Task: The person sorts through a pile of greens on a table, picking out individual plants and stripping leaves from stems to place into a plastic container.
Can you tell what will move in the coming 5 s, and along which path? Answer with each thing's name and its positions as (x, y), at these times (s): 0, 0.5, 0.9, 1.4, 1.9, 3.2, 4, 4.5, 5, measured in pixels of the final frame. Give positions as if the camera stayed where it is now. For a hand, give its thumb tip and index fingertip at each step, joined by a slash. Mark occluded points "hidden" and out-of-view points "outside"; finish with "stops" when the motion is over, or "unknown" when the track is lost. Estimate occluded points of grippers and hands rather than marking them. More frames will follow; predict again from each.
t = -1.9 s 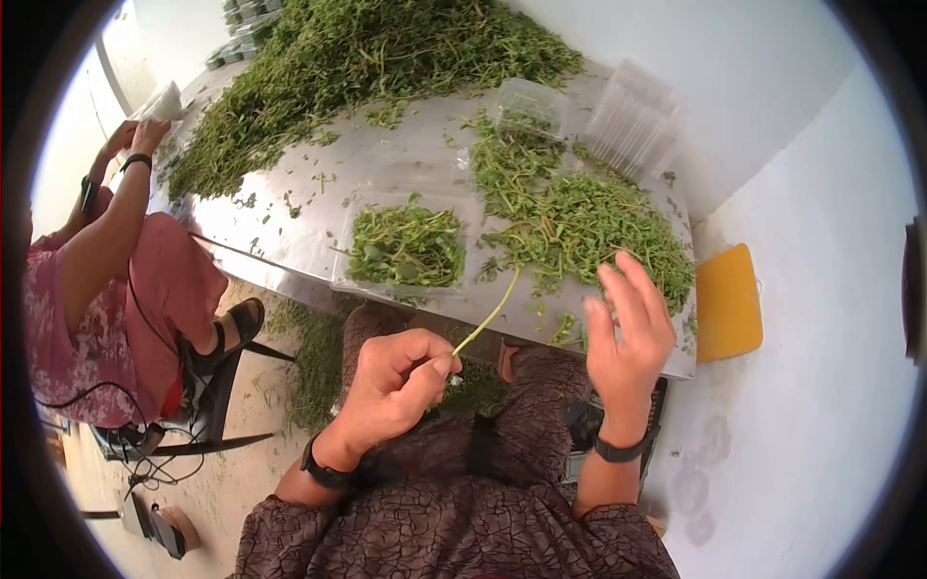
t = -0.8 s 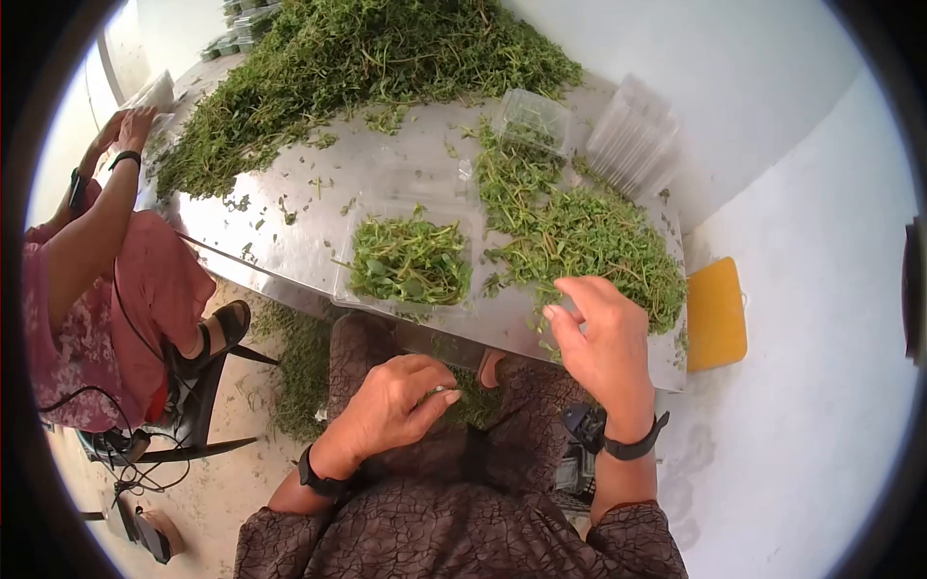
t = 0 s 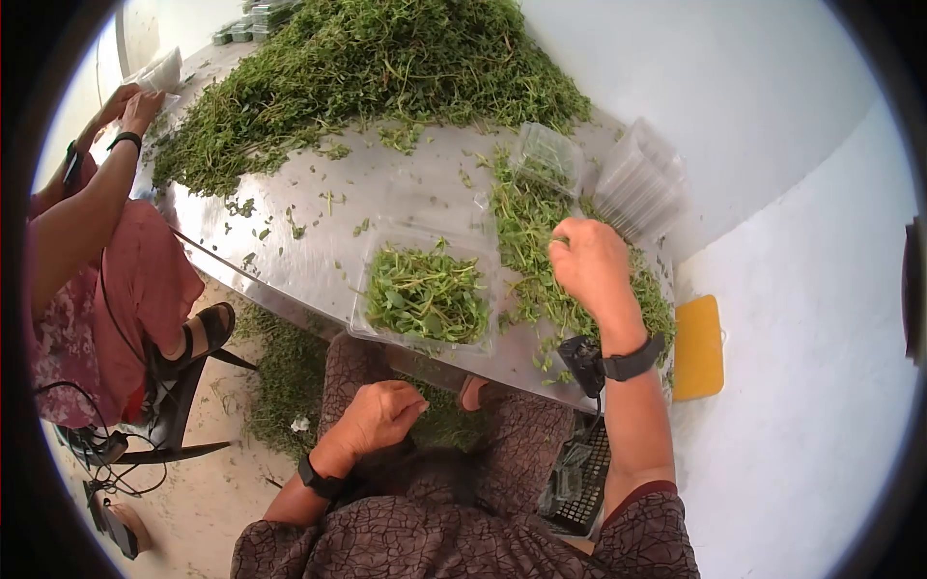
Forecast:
small bunch of leafy greens: (559, 239) (552, 231) (593, 224) (548, 222) (458, 276) hidden hidden hidden hidden
clear plastic clamshell container of greens: (426, 294) (426, 294) (426, 294) (426, 294) (426, 294) (449, 296) (454, 300) (445, 300) (445, 300)
left hand: (418, 407)/(416, 406) (422, 414)/(417, 411) (436, 425)/(437, 420) (444, 439)/(441, 435) (416, 412)/(419, 402) (452, 324)/(459, 289) (464, 297)/(462, 263) (438, 302)/(433, 258) (414, 366)/(417, 322)
right hand: (557, 244)/(565, 245) (551, 241)/(562, 243) (585, 237)/(578, 242) (544, 226)/(527, 223) (477, 283)/(483, 281) (471, 354)/(478, 321) (477, 360)/(485, 330) (494, 367)/(508, 324) (481, 387)/(491, 344)

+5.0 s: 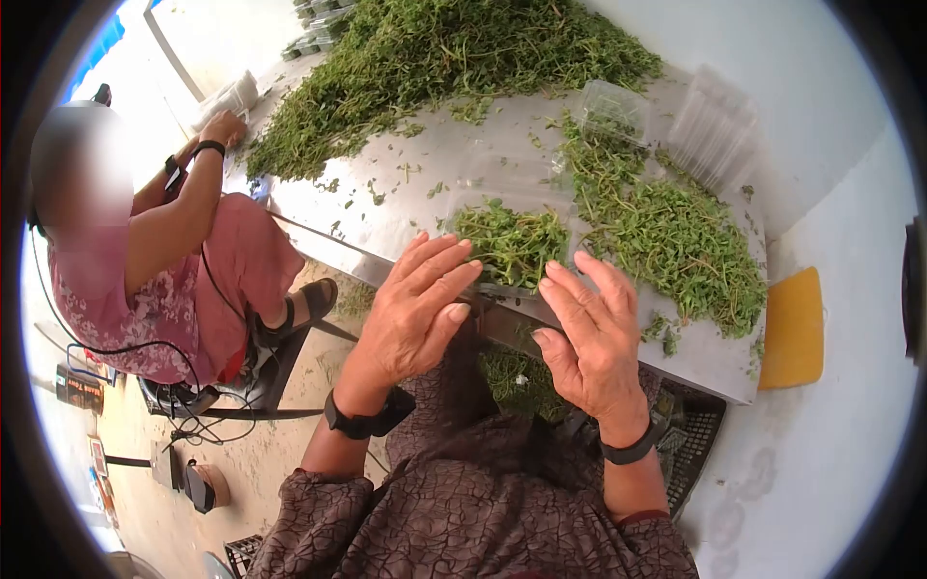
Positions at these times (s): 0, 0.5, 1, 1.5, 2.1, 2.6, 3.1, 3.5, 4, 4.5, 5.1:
clear plastic clamshell container of greens: (507, 248) (509, 249) (519, 254) (520, 259) (517, 259) (529, 242) stops
bunch of greens with brownish stems: hidden hidden hidden hidden hidden hidden hidden hidden (651, 263) (668, 241) (670, 242)
left hand: (467, 304)/(474, 264) (471, 294)/(471, 272) (520, 316)/(518, 278) (480, 292)/(482, 270) (483, 264)/(492, 244) (448, 307)/(456, 260) (426, 257)/(437, 225) (617, 289)/(648, 249) (653, 285)/(677, 252) (683, 248)/(687, 230) (678, 257)/(680, 243)
right hand: (535, 329)/(546, 285) (534, 305)/(545, 283) (533, 310)/(545, 279) (552, 307)/(558, 286) (553, 275)/(562, 242) (653, 342)/(660, 313) (661, 317)/(666, 305) (663, 320)/(671, 311) (658, 321)/(665, 310) (656, 322)/(663, 313) (664, 327)/(668, 317)

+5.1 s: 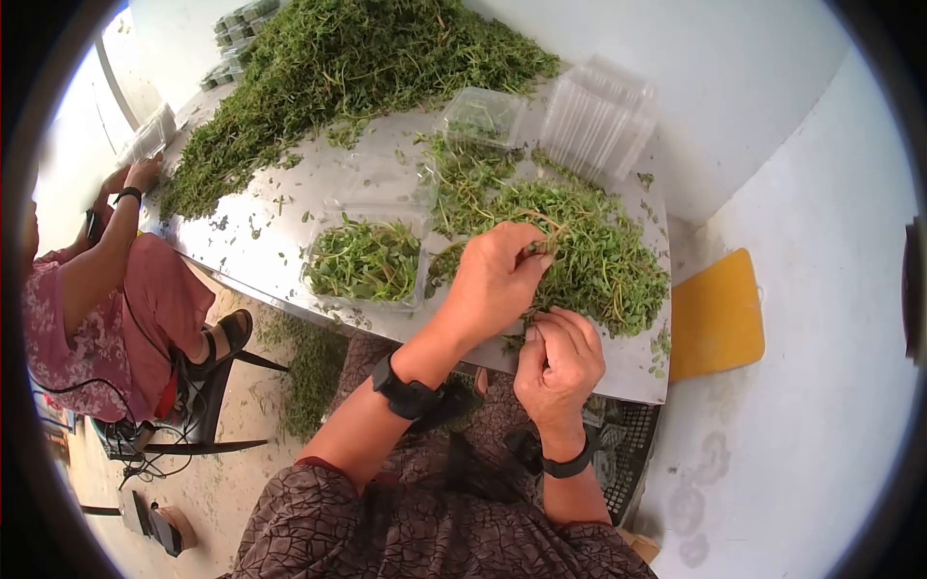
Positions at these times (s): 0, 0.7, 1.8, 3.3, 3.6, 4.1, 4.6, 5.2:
clear plastic clamshell container of greens: (365, 261) (365, 261) (365, 261) (365, 261) (365, 261) (365, 261) (353, 264) (318, 268)
bunch of greens with brownish stems: (543, 243) (347, 202) (385, 242) hidden hidden hidden hidden hidden
leafy sprig with pale green stem: hidden hidden hidden (342, 162) (366, 233) (353, 241) stops
left hand: (540, 259)/(542, 244) (334, 222)/(334, 206) (542, 269)/(545, 243) (309, 191)/(321, 174) (339, 242)/(355, 213) (308, 260)/(313, 209) (337, 294)/(348, 267) (304, 271)/(328, 244)
right hand: (533, 334)/(535, 323) (538, 331)/(537, 322) (540, 332)/(543, 325) (547, 325)/(550, 316) (549, 325)/(550, 315) (551, 325)/(561, 301) (470, 322)/(478, 297) (476, 291)/(472, 261)

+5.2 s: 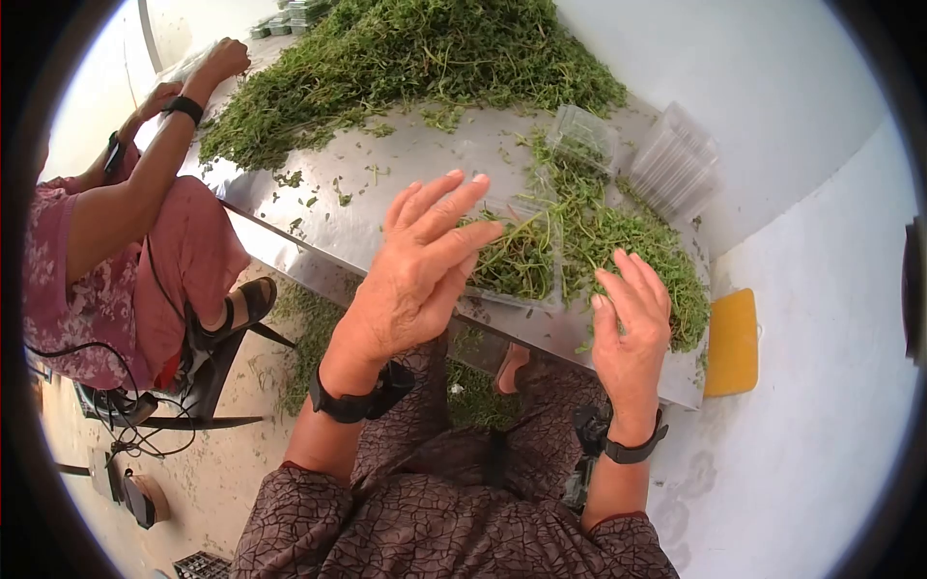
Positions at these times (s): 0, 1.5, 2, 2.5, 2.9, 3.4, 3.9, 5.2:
short thin stem piece: hidden hidden hidden hidden hidden (515, 249) (523, 247) (561, 258)
left hand: (450, 255)/(491, 233) (441, 257)/(446, 244) (481, 272)/(483, 252) (476, 267)/(485, 262) (483, 258)/(488, 250) (490, 256)/(499, 254) (499, 258)/(504, 259) (503, 273)/(531, 238)
right hand: (602, 300)/(604, 274) (566, 332)/(568, 315) (557, 270)/(553, 240) (529, 253)/(524, 242) (530, 254)/(527, 241) (534, 254)/(533, 248) (534, 251)/(533, 248) (574, 267)/(567, 263)

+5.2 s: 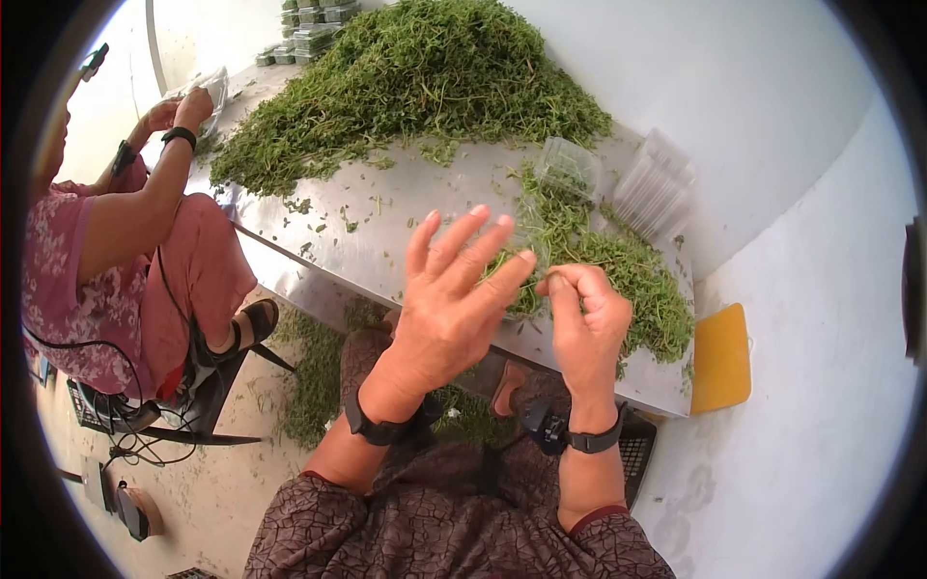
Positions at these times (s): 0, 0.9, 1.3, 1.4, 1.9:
short thin stem piece: (545, 275) (514, 373) hidden hidden hidden
left hand: (493, 289)/(516, 256) (474, 393)/(490, 382) (468, 282)/(483, 250) (453, 283)/(467, 250) (437, 309)/(452, 291)
right hand: (556, 283)/(550, 280) (528, 371)/(527, 365) (548, 269)/(557, 251) (580, 272)/(587, 252) (587, 313)/(595, 303)

